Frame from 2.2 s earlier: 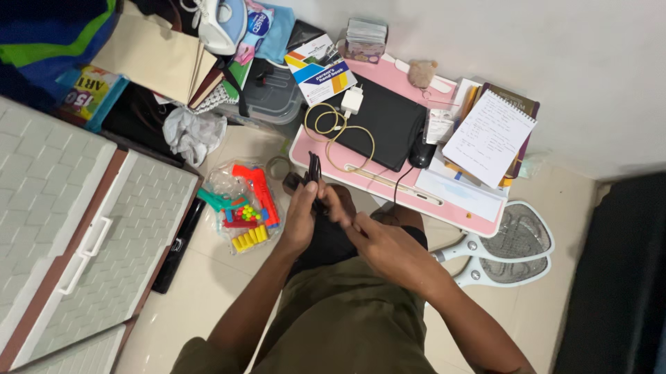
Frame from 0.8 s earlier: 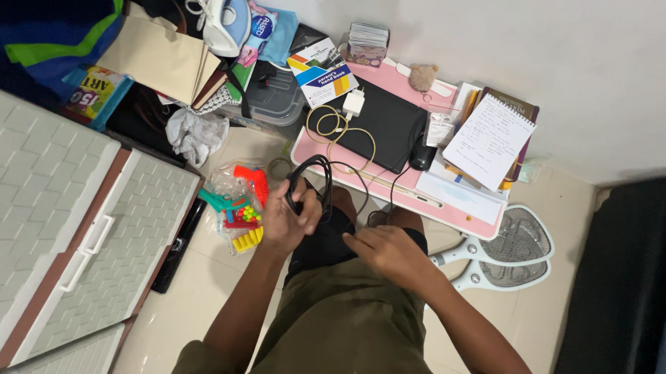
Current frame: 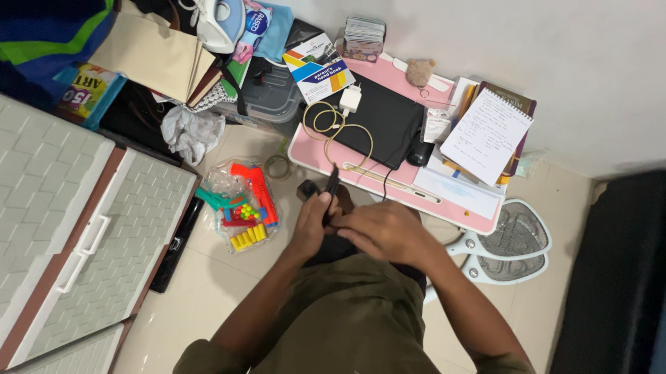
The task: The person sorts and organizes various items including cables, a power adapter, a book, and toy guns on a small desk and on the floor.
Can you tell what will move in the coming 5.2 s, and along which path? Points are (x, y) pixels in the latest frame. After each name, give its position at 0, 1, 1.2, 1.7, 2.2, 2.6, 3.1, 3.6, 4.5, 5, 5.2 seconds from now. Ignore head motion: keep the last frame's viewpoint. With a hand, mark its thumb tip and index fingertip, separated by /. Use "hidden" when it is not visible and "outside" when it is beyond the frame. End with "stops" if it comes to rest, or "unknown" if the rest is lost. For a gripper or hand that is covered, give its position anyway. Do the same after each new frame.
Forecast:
black power adapter with cable: (327, 191) (291, 208) (320, 196) (320, 170) (343, 175) (335, 170) (344, 167) (376, 136) (433, 60) (407, 79) (405, 71)
left hand: (322, 194)/(329, 211) (304, 224)/(290, 224) (313, 193)/(307, 215) (321, 174)/(317, 193) (359, 187)/(353, 188) (342, 176)/(340, 186) (345, 169)/(349, 183) (380, 152)/(382, 159) (425, 127)/(418, 119) (398, 141)/(393, 138) (396, 147)/(393, 132)
right hand: (345, 237)/(341, 225) (389, 171)/(379, 168) (379, 170)/(373, 162) (366, 179)/(362, 177) (363, 184)/(363, 179) (370, 167)/(370, 168) (370, 168)/(370, 167) (403, 149)/(404, 149) (422, 139)/(420, 136) (403, 173)/(402, 164) (390, 160)/(394, 153)

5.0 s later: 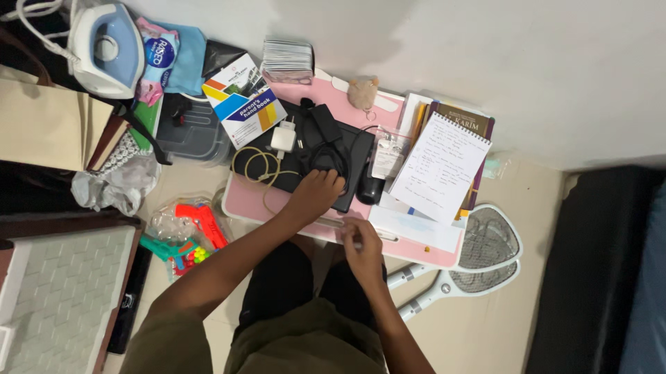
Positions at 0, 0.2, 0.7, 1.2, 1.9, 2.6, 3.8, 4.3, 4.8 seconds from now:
black power adapter with cable: (326, 145) (324, 141) (332, 125) stops
white charger with yellow cable: (271, 158) (271, 158) (271, 158) (271, 158) (271, 158) (271, 158) (308, 178) (344, 223) (333, 232)
black laptop: (307, 158) (307, 153) (316, 151) (318, 135) (317, 131) (324, 135) stops
parent's handbook: (243, 100) (243, 100) (243, 100) (243, 100) (243, 100) (243, 93) (244, 126) (283, 124) (284, 127)
left hand: (341, 190)/(333, 188) (337, 200)/(331, 183) (332, 192)/(329, 180) (340, 175)/(337, 164) (338, 179)/(333, 148) (244, 106)/(227, 102) (233, 136)/(226, 121) (274, 127)/(251, 103) (319, 217)/(335, 232)
right hand: (347, 231)/(346, 220) (333, 213)/(336, 206) (335, 201)/(340, 196) (341, 186)/(347, 180) (342, 180)/(347, 174) (333, 188)/(335, 179) (300, 191)/(310, 188) (348, 231)/(356, 230) (323, 256)/(328, 247)

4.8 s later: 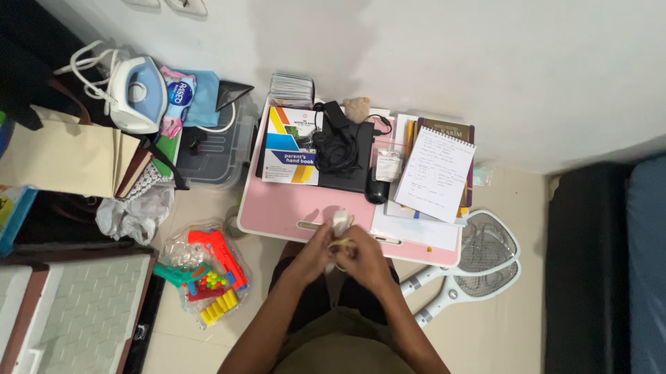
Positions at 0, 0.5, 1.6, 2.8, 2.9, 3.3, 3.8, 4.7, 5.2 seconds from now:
white charger with yellow cable: (341, 239) (302, 223) (256, 281) (293, 292) (309, 318) (331, 305) (263, 289) (266, 334) (221, 275)
left hand: (329, 222)/(345, 236) (274, 207)/(288, 200) (265, 272)/(242, 250) (262, 274)/(286, 233) (306, 289)/(324, 269) (310, 281)/(330, 307) (208, 298)/(201, 315) (214, 339)/(230, 363) (123, 302)/(156, 296)
right hand: (337, 254)/(341, 245) (389, 272)/(407, 280) (538, 360)/(552, 366) outside/(353, 373) outside (377, 286)/(384, 269) (417, 349)/(393, 324) (292, 330)/(279, 309) (321, 315)/(318, 291)

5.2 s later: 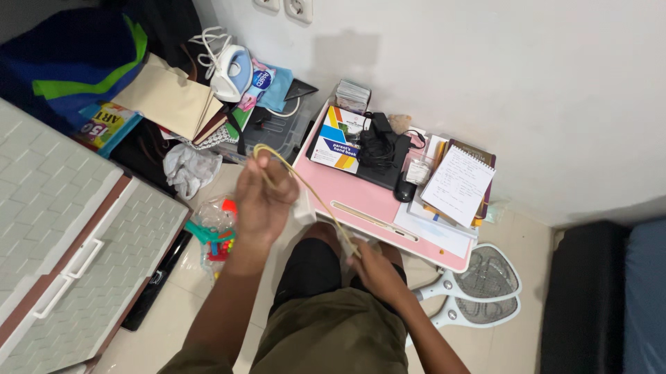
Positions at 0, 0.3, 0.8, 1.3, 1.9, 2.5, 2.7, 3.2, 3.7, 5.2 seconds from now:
white charger with yellow cable: (291, 187) (341, 219) (344, 259) (375, 254) (365, 247) (357, 238) (355, 232) (372, 213) (416, 161) (399, 154)
left hand: (246, 159)/(265, 165) (346, 210)/(353, 218) (336, 222)/(340, 245) (374, 247)/(375, 254) (362, 231)/(370, 252) (348, 221)/(360, 245) (340, 202)/(344, 226) (370, 173)/(374, 191) (430, 129)/(426, 140) (445, 170)/(450, 170)
right hand: (351, 255)/(352, 236) (355, 281)/(354, 269) (373, 230)/(374, 216) (362, 311)/(372, 295) (350, 258)/(361, 248) (366, 243)/(362, 213) (345, 261)/(370, 218) (361, 239)/(367, 220) (416, 169)/(433, 156) (448, 219)/(476, 219)

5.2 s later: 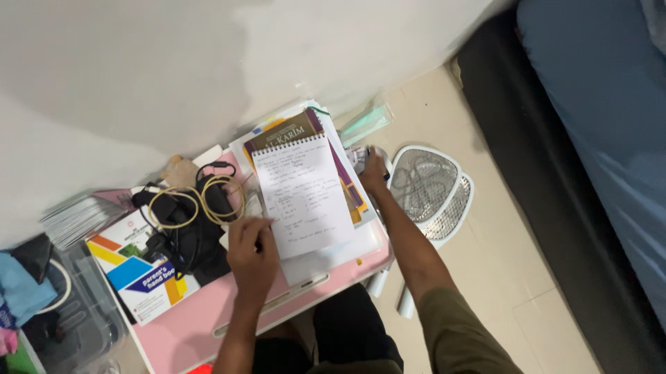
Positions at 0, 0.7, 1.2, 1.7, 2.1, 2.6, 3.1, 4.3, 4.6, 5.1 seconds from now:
ID card with blue lanyard: (357, 159) (357, 159) (375, 144) (412, 296) (319, 363) outside (225, 287) (213, 200) stops
clear plastic bag: (373, 161) (373, 151) (374, 141) (406, 305) outside outside outside outside outside (300, 373)
light green face mask: (364, 125) (369, 113) hidden hidden hidden hidden (389, 284) stops
left hand: (266, 229)/(270, 224) (272, 242)/(271, 234) (259, 283)/(262, 277) (350, 369)/(321, 318) outside/(325, 370) outside outside outside outside outside/(245, 373)
right hand: (347, 173)/(371, 146) (359, 142)/(355, 132) (389, 144)/(394, 136) (452, 301)/(443, 285) outside/(344, 359) outside (225, 307)/(216, 301) outside outside/(333, 353) (393, 293)/(394, 288)

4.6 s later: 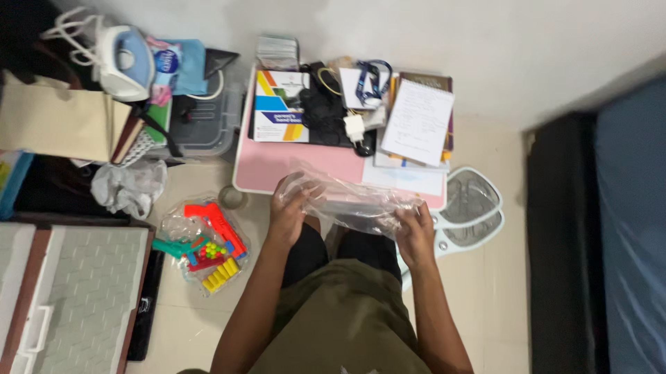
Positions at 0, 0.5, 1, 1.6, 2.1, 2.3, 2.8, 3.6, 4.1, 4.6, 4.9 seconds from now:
clear plastic bag: (349, 204) (361, 215) (377, 225) (394, 211) (382, 205) (364, 210) (340, 217) (317, 206) (325, 201) (319, 208) (328, 208)
white mosquito racket: (465, 199) (465, 199) (465, 199) (465, 197) (465, 194) (471, 198) (491, 210) (278, 121) (267, 117) (261, 118) (261, 118)
white mosquito racket: (464, 233) (464, 233) (464, 233) (478, 236) (482, 236) (490, 240) (529, 250) (336, 78) (314, 78) (319, 36) (293, 106)
left hand: (305, 191)/(301, 174) (327, 205)/(327, 191) (354, 215)/(357, 201) (371, 198)/(374, 188) (358, 191)/(361, 182) (337, 194)/(340, 185) (315, 210)/(319, 199) (282, 200)/(272, 180) (295, 179)/(276, 164) (302, 177)/(278, 166) (299, 188)/(277, 168)
right hand: (398, 217)/(403, 202) (422, 236)/(422, 236) (409, 265)/(430, 269) (408, 230)/(420, 251) (407, 237)/(423, 253) (419, 251)/(445, 265) (445, 288)/(473, 294) (381, 179)/(393, 143) (381, 153)/(384, 128) (392, 132)/(393, 103) (359, 175)/(366, 153)

